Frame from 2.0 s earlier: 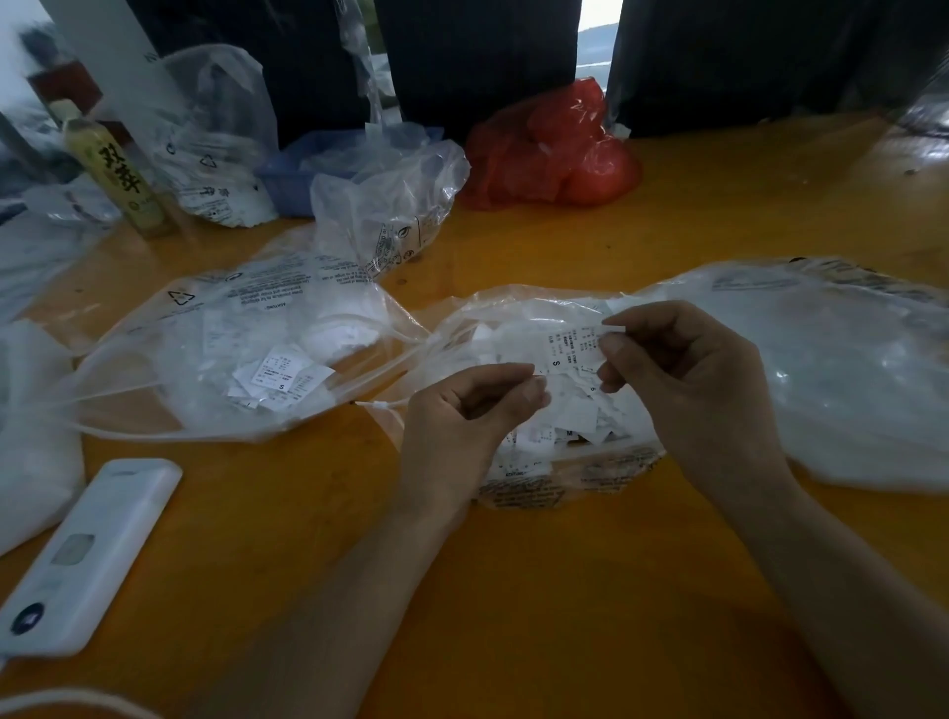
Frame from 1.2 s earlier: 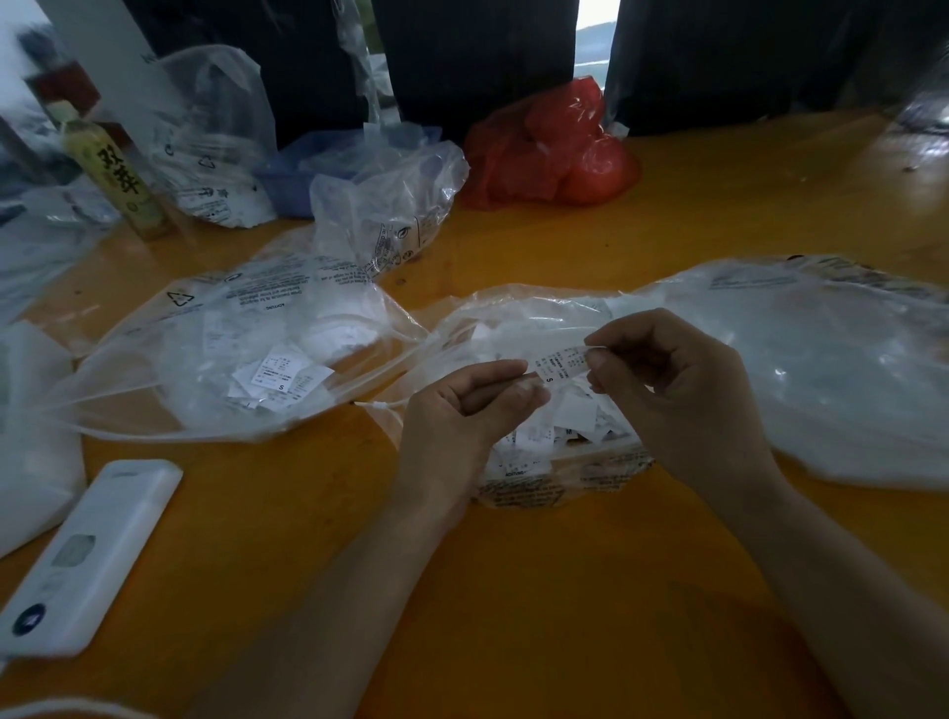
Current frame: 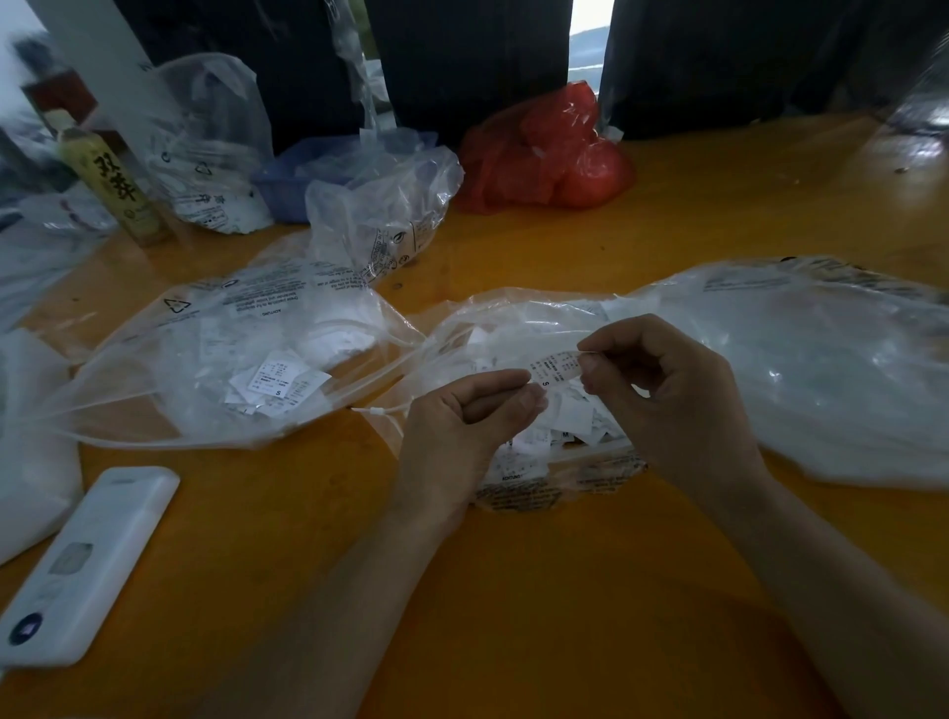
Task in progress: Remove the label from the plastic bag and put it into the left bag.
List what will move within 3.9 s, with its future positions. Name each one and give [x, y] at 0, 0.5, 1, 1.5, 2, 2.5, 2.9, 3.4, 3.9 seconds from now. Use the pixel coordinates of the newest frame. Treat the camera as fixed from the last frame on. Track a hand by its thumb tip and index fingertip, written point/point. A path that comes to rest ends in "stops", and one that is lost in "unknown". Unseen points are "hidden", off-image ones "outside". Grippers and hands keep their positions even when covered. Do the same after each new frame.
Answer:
white printed label: [555, 369] [557, 378] [531, 414] [533, 386] [318, 368] [282, 373] [250, 377] stops
small clear plastic sleeve: [540, 402] [534, 402] [527, 419] [524, 390] [318, 373] [282, 377] [250, 380] stops
small clear plastic sleeve: hidden hidden hidden hidden hidden hidden [547, 385] [530, 391] [511, 393]
left hand: [541, 390]/[533, 365] [525, 386]/[518, 367] [523, 383]/[520, 369] [522, 392]/[510, 356] [286, 371]/[303, 348] [325, 361]/[323, 358] [525, 367]/[537, 356] [518, 362]/[529, 373] [500, 368]/[509, 357]
right hand: [589, 359]/[585, 346] [590, 362]/[581, 351] [553, 380]/[556, 376] [575, 368]/[580, 354] [726, 323]/[749, 362] [785, 327]/[786, 366] [584, 356]/[560, 379] [542, 393]/[544, 422] [567, 393]/[566, 389]

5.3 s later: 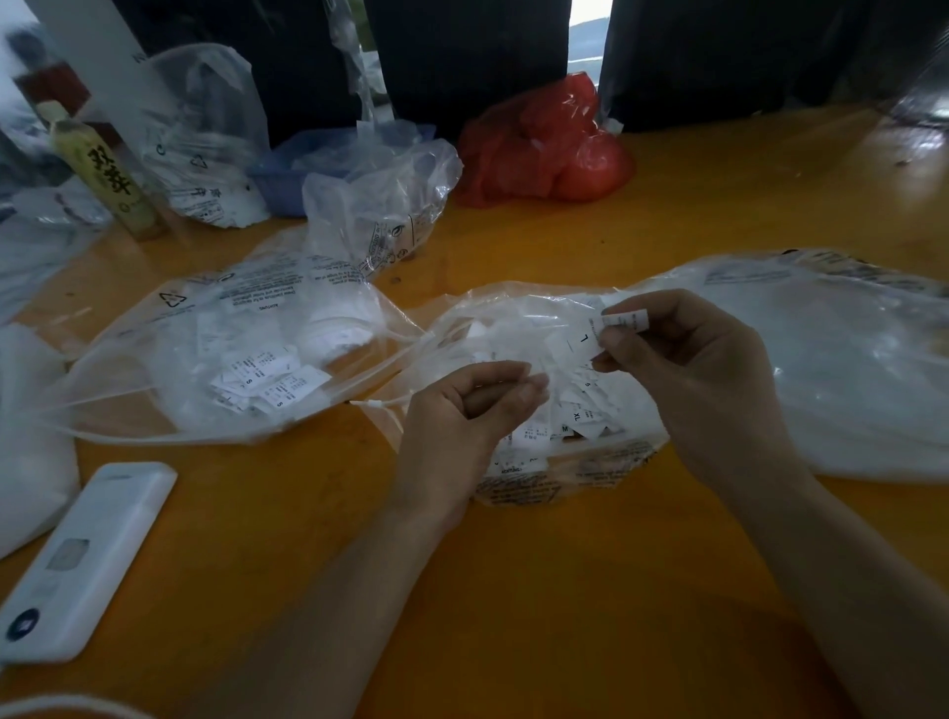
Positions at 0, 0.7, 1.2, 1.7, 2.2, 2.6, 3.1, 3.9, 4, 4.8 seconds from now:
white printed label: [611, 329] [579, 358] [573, 360] [565, 375] [554, 379] [542, 394] [538, 373] hidden hidden hidden
left hand: [535, 386]/[530, 366] [533, 386]/[528, 365] [545, 389]/[536, 367] [535, 386]/[536, 364] [525, 385]/[528, 363] [528, 386]/[528, 361] [532, 393]/[527, 347] [295, 346]/[265, 344] [297, 345]/[284, 352] [310, 350]/[268, 336]
right hand: [608, 335]/[606, 323] [589, 353]/[583, 339] [586, 356]/[580, 343] [566, 372]/[563, 338] [567, 364]/[575, 348] [554, 378]/[558, 363] [571, 364]/[573, 354] [534, 429]/[521, 375] [527, 439]/[521, 380] [537, 427]/[525, 395]

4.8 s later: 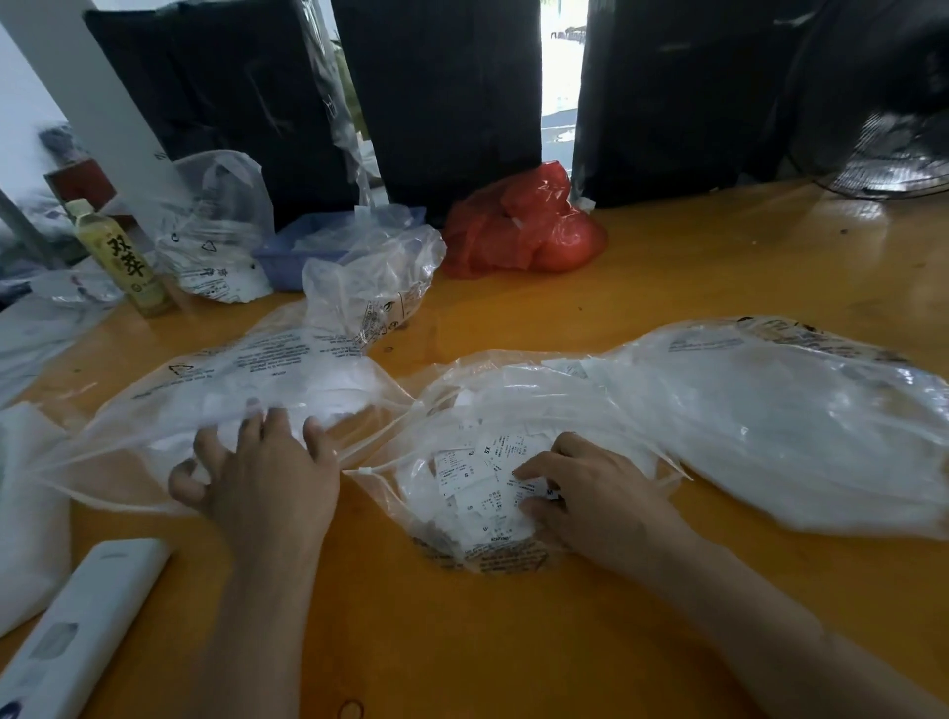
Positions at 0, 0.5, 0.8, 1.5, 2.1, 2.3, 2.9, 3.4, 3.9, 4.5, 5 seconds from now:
white printed label: hidden hidden hidden [561, 485] [561, 485] [561, 485] [561, 485] [561, 485] [561, 485] [569, 494] [565, 439]
small clear plastic sleeve: hidden hidden hidden hidden hidden hidden [532, 458] [528, 461] [503, 454] [508, 457] [514, 461]
left hand: [306, 422]/[266, 409] [272, 411]/[246, 395] [513, 443]/[499, 416] [545, 462]/[553, 457] [518, 455]/[539, 455] [517, 452]/[538, 453] [510, 445]/[515, 436] [525, 445]/[526, 431] [489, 445]/[486, 436] [493, 440]/[501, 427] [502, 440]/[502, 429]
right hand: [523, 491]/[511, 460] [521, 488]/[515, 445] [526, 458]/[547, 453] [678, 371]/[697, 427] [750, 373]/[748, 418] [728, 351]/[730, 388] [551, 413]/[541, 458] [538, 437]/[550, 466] [557, 466]/[550, 439] [568, 513]/[549, 486] [594, 405]/[592, 410]

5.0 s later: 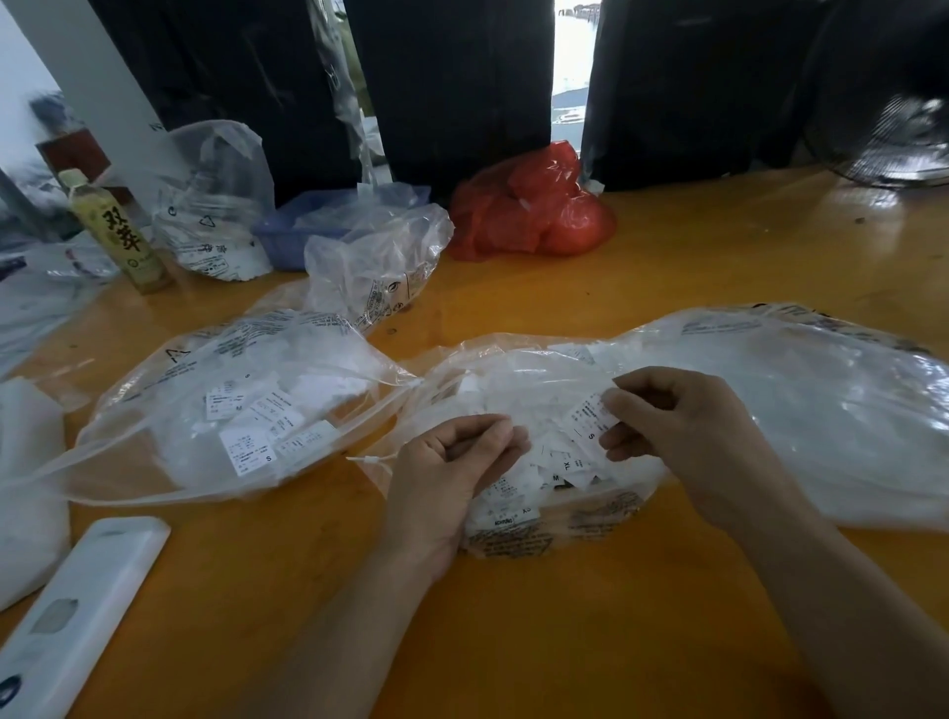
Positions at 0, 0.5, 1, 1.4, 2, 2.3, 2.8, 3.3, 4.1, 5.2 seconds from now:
white printed label: [590, 422] [573, 397] [553, 424] [544, 444] [535, 449] [526, 462] [355, 414] [323, 419] [274, 427] [274, 427]
small clear plastic sleeve: [522, 446] [535, 450] [533, 448] [532, 454] [528, 455] [523, 462] [355, 417] [325, 420] [274, 424] [274, 424]
left hand: [510, 425]/[510, 414] [525, 435]/[527, 412] [522, 433]/[524, 410] [522, 435]/[527, 412] [518, 431]/[521, 409] [517, 430]/[519, 408] [310, 395]/[336, 393] [296, 395]/[278, 395] [539, 425]/[553, 412] [508, 404]/[520, 414]
right hand: [605, 391]/[603, 396] [595, 394]/[590, 380] [574, 413]/[568, 402] [559, 428]/[537, 403] [558, 431]/[547, 417] [536, 447]/[529, 432] [595, 395]/[592, 387] [761, 378]/[746, 385] [555, 426]/[551, 400] [581, 382]/[540, 398]

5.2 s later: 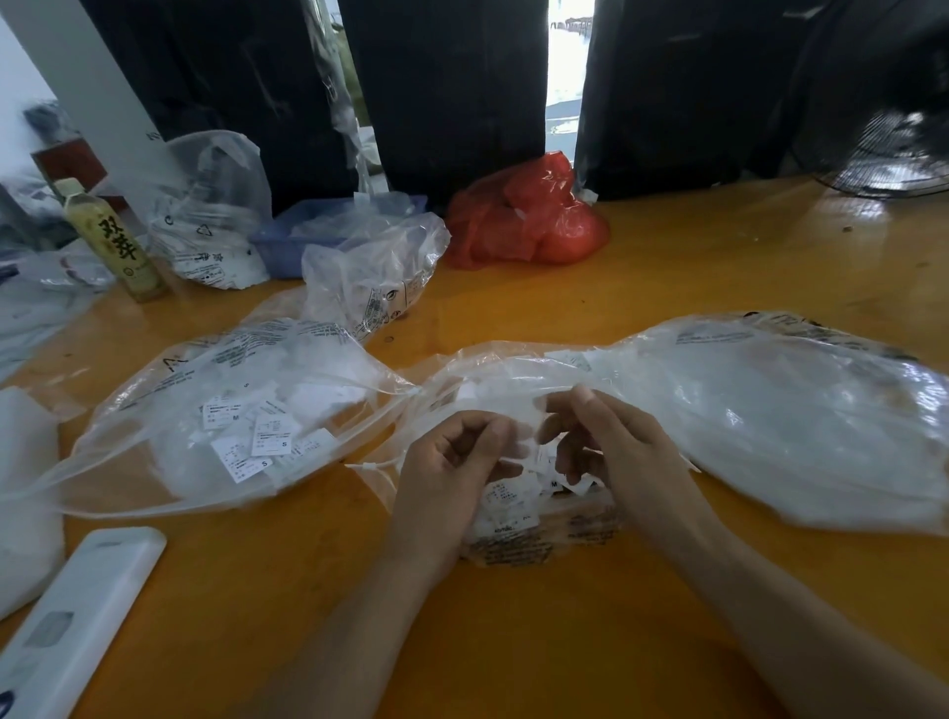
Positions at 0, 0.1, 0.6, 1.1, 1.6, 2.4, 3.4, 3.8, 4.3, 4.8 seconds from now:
white printed label: hidden hidden hidden hidden [556, 435] [567, 397] [553, 421] [553, 419] [547, 446] [533, 459]
small clear plastic sleeve: [525, 439] [531, 440] [522, 437] [466, 447] [500, 441] [519, 447] [531, 454] [533, 453] [534, 461] [527, 468]
left hand: [506, 411]/[519, 421] [515, 419]/[521, 425] [504, 411]/[515, 411] [468, 407]/[463, 414] [489, 427]/[496, 410] [523, 437]/[513, 418] [523, 445]/[523, 428] [531, 455]/[527, 428] [527, 451]/[529, 430] [521, 443]/[520, 421]
right hand: [579, 389]/[538, 405] [557, 401]/[534, 406] [541, 437]/[543, 429] [545, 451]/[532, 423] [545, 436]/[561, 431] [594, 392]/[585, 381] [583, 407]/[568, 394] [586, 405]/[571, 390] [569, 424]/[548, 402] [548, 433]/[536, 422]

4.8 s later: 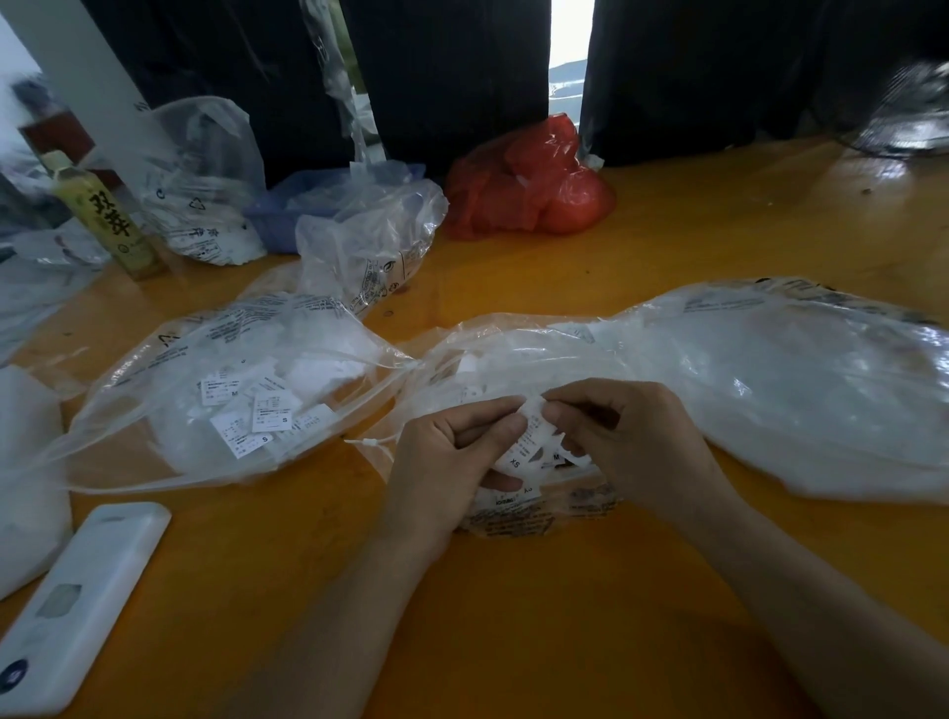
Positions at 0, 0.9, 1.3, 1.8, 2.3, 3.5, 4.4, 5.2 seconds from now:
white printed label: [532, 431] [316, 409] [285, 401] [258, 402] stops
small clear plastic sleeve: [526, 440] [316, 412] [285, 404] [258, 405] stops
small clear plastic sleeve: hidden hidden hidden hidden [551, 402] [494, 402] [493, 412] [519, 421]
left hand: [521, 415]/[521, 393] [283, 403]/[306, 390] [279, 403]/[274, 391] [406, 370]/[409, 375] [550, 413]/[540, 378] [480, 388]/[487, 378] [493, 410]/[486, 390] [510, 413]/[514, 396]
right hand: [549, 406]/[537, 394] [661, 337]/[658, 335] [764, 382]/[745, 383] [747, 337]/[751, 357] [581, 371]/[559, 386] [568, 389]/[561, 387] [580, 385]/[580, 378] [564, 393]/[554, 379]

